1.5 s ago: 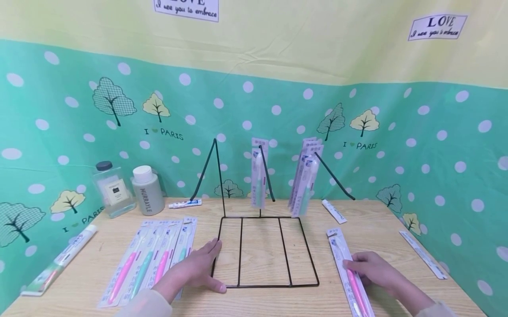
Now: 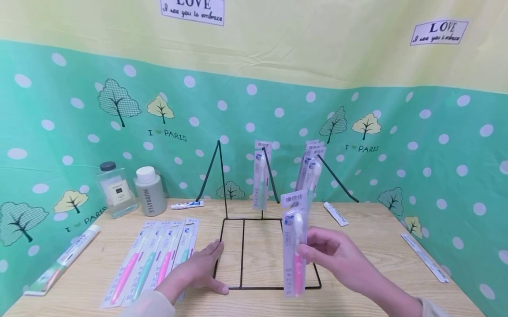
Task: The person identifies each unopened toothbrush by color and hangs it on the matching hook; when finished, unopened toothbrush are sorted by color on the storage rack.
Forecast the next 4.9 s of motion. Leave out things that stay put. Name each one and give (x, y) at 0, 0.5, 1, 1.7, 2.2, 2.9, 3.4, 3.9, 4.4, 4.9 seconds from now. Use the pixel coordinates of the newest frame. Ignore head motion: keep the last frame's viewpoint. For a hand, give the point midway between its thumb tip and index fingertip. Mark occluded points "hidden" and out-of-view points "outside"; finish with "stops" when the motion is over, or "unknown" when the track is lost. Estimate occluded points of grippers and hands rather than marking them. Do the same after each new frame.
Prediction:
packaged pink toothbrush: (295, 244) (278, 239) (267, 211) (258, 191) (257, 184) stops
right hand: (297, 249) (278, 239) (265, 209) (257, 185) (257, 184) (283, 212) (306, 249) (306, 266) (304, 269) (302, 268)

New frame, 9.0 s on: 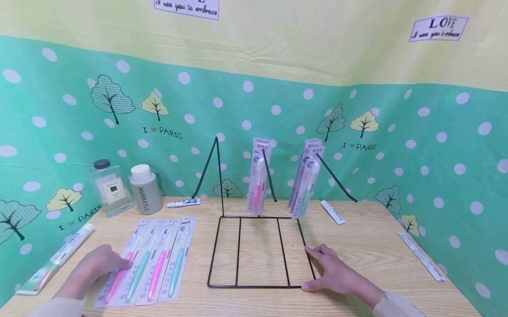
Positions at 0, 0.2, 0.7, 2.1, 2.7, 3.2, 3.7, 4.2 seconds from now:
packaged pink toothbrush: (125, 258) (122, 261) (121, 243) (258, 249) (269, 237) (265, 203) (264, 189) (260, 185)

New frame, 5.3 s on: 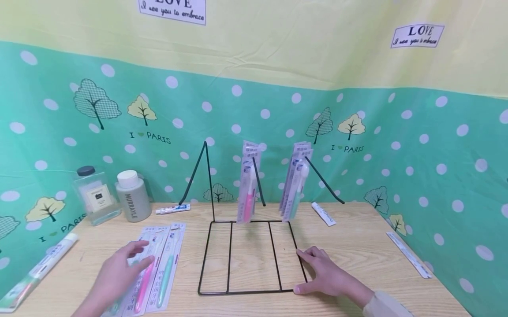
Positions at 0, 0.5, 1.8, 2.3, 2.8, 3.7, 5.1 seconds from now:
packaged green toothbrush: (141, 242) (141, 242) (141, 242) (133, 252) (122, 264) (191, 262) (318, 261)
left hand: (147, 249) (131, 266) (125, 266) unknown

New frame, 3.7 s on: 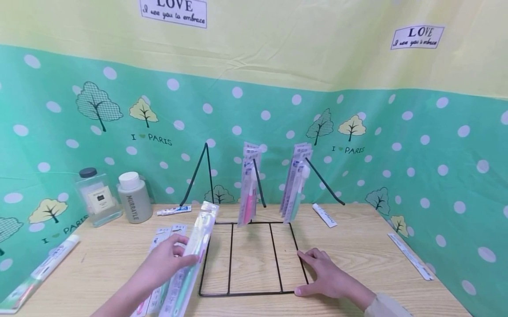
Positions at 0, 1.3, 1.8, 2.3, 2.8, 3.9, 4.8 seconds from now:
packaged green toothbrush: (190, 262) (319, 263) (323, 245) (319, 241) (311, 220) (302, 200) (300, 191)
left hand: (190, 253) (312, 278) (320, 261) (318, 252) (307, 226) (297, 201) (288, 206)

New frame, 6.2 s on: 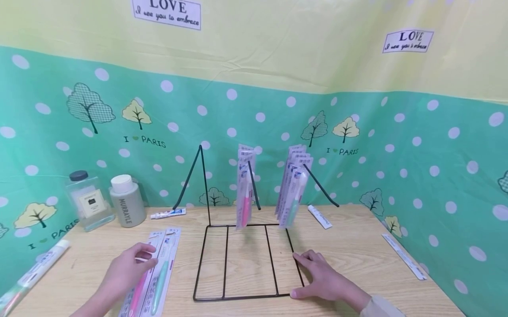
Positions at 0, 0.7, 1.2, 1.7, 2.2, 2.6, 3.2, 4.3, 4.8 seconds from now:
packaged pink toothbrush: (143, 276) (143, 276) (143, 276) (139, 275) (128, 276) (130, 260) (179, 266) (255, 258) (255, 231)
left hand: (150, 257) (138, 266) (136, 272) (139, 276) (133, 272) (137, 251) (187, 256) (256, 262) (254, 235)

